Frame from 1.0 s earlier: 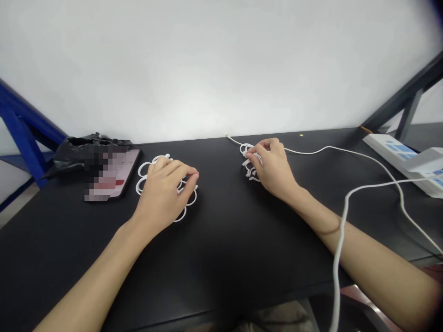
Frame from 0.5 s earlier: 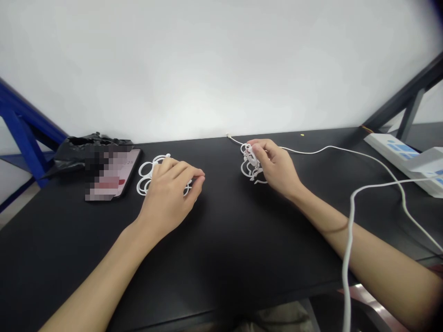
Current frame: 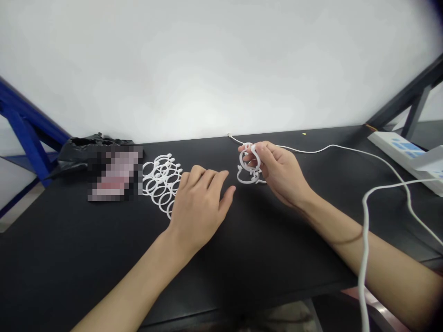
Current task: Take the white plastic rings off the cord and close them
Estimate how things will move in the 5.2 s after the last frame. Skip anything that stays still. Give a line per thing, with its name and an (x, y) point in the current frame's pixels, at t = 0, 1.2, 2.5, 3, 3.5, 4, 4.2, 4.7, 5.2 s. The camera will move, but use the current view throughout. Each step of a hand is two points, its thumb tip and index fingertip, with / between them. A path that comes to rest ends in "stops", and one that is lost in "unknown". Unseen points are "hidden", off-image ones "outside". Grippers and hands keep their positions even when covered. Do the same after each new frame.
white plastic ring: hidden (230, 183) (235, 178) (150, 163) (154, 168) hidden hidden hidden hidden
white plastic ring: (249, 160) (251, 163) (253, 181) (255, 179) (241, 172) (226, 187) (221, 187) (221, 191) (202, 177)
left hand: (232, 186)/(231, 175) (228, 186)/(234, 173) (236, 187)/(239, 187) (146, 159)/(146, 161) (154, 162)/(158, 161) (226, 195)/(224, 173) (225, 193)/(221, 176) (225, 198)/(222, 177) (205, 182)/(203, 165)
right hand: (256, 143)/(244, 154) (255, 143)/(246, 160) (245, 167)/(241, 174) (242, 179)/(245, 172) (244, 179)/(244, 181) (228, 197)/(231, 196) (228, 198)/(227, 181) (237, 188)/(228, 185) (238, 180)/(232, 162)

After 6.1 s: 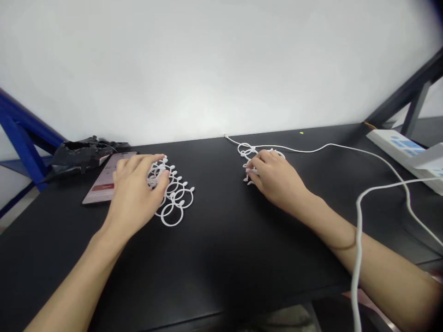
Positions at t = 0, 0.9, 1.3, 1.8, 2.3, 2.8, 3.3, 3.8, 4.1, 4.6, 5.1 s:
white plastic ring: (253, 172) (209, 191) (210, 196) (174, 173) (152, 174) hidden hidden hidden hidden hidden hidden
white plastic ring: hidden hidden hidden hidden (247, 180) (222, 189) (210, 198) (211, 193) (208, 196) (204, 196) (165, 184)
left hand: (166, 170)/(164, 158) (209, 197)/(211, 175) (213, 202)/(215, 181) (181, 177)/(175, 164) (161, 174)/(157, 159) (212, 196)/(215, 181) (204, 186)/(213, 178) (188, 181)/(193, 163) (211, 202)/(211, 182) (211, 204)/(212, 185) (176, 186)/(169, 177)
right hand: (250, 169)/(250, 169) (225, 193)/(214, 185) (225, 195)/(219, 192) (249, 164)/(240, 155) (244, 178)/(240, 176) (227, 184)/(238, 187) (226, 203)/(213, 193) (226, 195)/(221, 194) (224, 199)/(216, 193) (223, 201)/(214, 195) (226, 203)/(225, 186)

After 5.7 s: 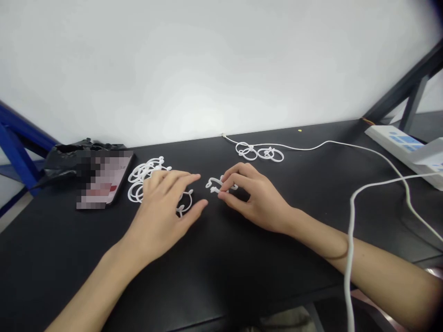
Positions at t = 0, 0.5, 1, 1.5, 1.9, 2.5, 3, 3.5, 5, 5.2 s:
white plastic ring: (217, 184) (212, 194) (200, 189) (205, 198) (182, 187) (168, 190) hidden hidden hidden hidden
white plastic ring: hidden hidden (232, 192) (231, 192) (231, 192) (233, 193) (221, 201) (208, 199) (139, 172) hidden
left hand: (201, 198)/(200, 179) (212, 201)/(208, 185) (202, 195)/(202, 176) (210, 202)/(210, 185) (188, 194)/(184, 179) (176, 199)/(178, 183) (217, 212)/(213, 188) (217, 209)/(211, 188) (146, 162)/(141, 156) (147, 160)/(143, 154)
right hand: (222, 194)/(223, 195) (216, 203)/(217, 204) (226, 192)/(218, 185) (221, 193)/(214, 194) (221, 193)/(215, 177) (233, 186)/(230, 178) (221, 193)/(220, 193) (224, 192)/(208, 183) (240, 166)/(238, 156) (249, 160)/(247, 153)

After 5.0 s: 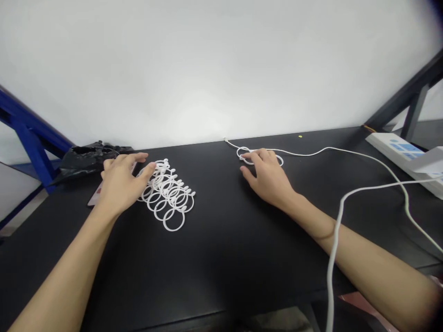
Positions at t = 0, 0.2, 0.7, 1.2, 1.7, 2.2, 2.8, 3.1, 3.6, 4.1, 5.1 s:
white plastic ring: (250, 159) (250, 158) (235, 160) (212, 187) (212, 196) (186, 187) (140, 181) hidden hidden hidden hidden
white plastic ring: (244, 152) (244, 152) (244, 152) (244, 152) (244, 152) (244, 152) (233, 162) (236, 166) (226, 166) (207, 190) (206, 198)
left hand: (154, 164)/(150, 158) (156, 162)/(152, 157) (195, 185)/(198, 177) (219, 197)/(211, 176) (215, 203)/(217, 182) (186, 191)/(185, 176) (146, 186)/(143, 173) (149, 186)/(144, 173) (155, 176)/(154, 168) (210, 197)/(209, 180) (202, 192)/(211, 196)
right hand: (240, 170)/(239, 161) (249, 164)/(248, 157) (240, 164)/(241, 168) (219, 190)/(218, 195) (223, 193)/(218, 193) (220, 189)/(215, 170) (237, 171)/(233, 164) (238, 171)/(236, 170) (231, 174)/(228, 174) (217, 200)/(209, 193) (218, 198)/(211, 192)

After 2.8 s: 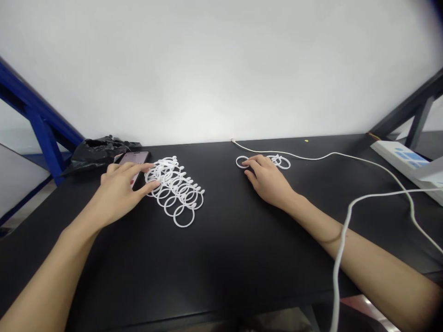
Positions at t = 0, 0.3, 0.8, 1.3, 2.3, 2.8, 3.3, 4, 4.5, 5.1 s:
pile of white plastic rings: (175, 189) (175, 189) (175, 189) (175, 189) (175, 189) (175, 189) (175, 189) (184, 192) (193, 193) (197, 191)
white plastic ring: (243, 162) (245, 166) (238, 165) (221, 187) (220, 194) (219, 193) (187, 169) (172, 168) hidden hidden
left hand: (158, 181)/(155, 168) (161, 181)/(156, 168) (170, 171)/(168, 163) (222, 195)/(222, 178) (217, 188)/(224, 194) (228, 199)/(225, 180) (194, 173)/(186, 160) (185, 170)/(173, 155) (203, 169)/(185, 151) (206, 163)/(196, 157)
right hand: (247, 170)/(242, 164) (248, 171)/(245, 170) (242, 173)/(239, 173) (231, 197)/(224, 190) (233, 195)/(227, 189) (235, 194)/(229, 192) (233, 189)/(229, 173) (257, 164)/(257, 158) (261, 161)/(267, 153) (269, 162)/(265, 157)

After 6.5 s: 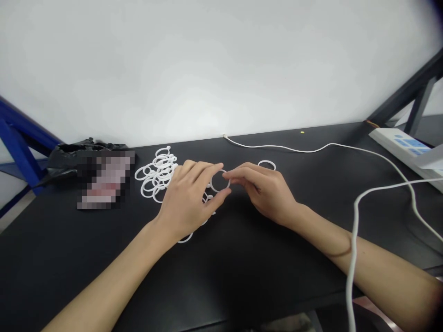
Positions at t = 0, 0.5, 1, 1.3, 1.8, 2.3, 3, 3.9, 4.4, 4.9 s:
pile of white plastic rings: (163, 184) (163, 184) (163, 184) (163, 184) (163, 184) (163, 184) (163, 184) (180, 182) (182, 178) (177, 177)
white plastic ring: (220, 181) (215, 178) (162, 165) hidden hidden hidden hidden hidden hidden hidden
white plastic ring: (267, 166) (263, 166) (261, 166) (238, 169) (218, 182) (216, 182) (188, 164) hidden hidden hidden
left hand: (227, 186)/(222, 166) (218, 181)/(214, 165) (168, 163)/(166, 154) (190, 170)/(192, 157) (221, 190)/(220, 169) (221, 190)/(221, 172) (188, 172)/(181, 154) unknown
right hand: (238, 178)/(224, 178) (239, 171)/(230, 162) (256, 164)/(266, 162) (248, 174)/(243, 169) (233, 182)/(224, 178) (230, 181)/(225, 182) (228, 186)/(223, 176) (173, 216)/(183, 172) (177, 184)/(187, 151) (172, 186)/(182, 151)

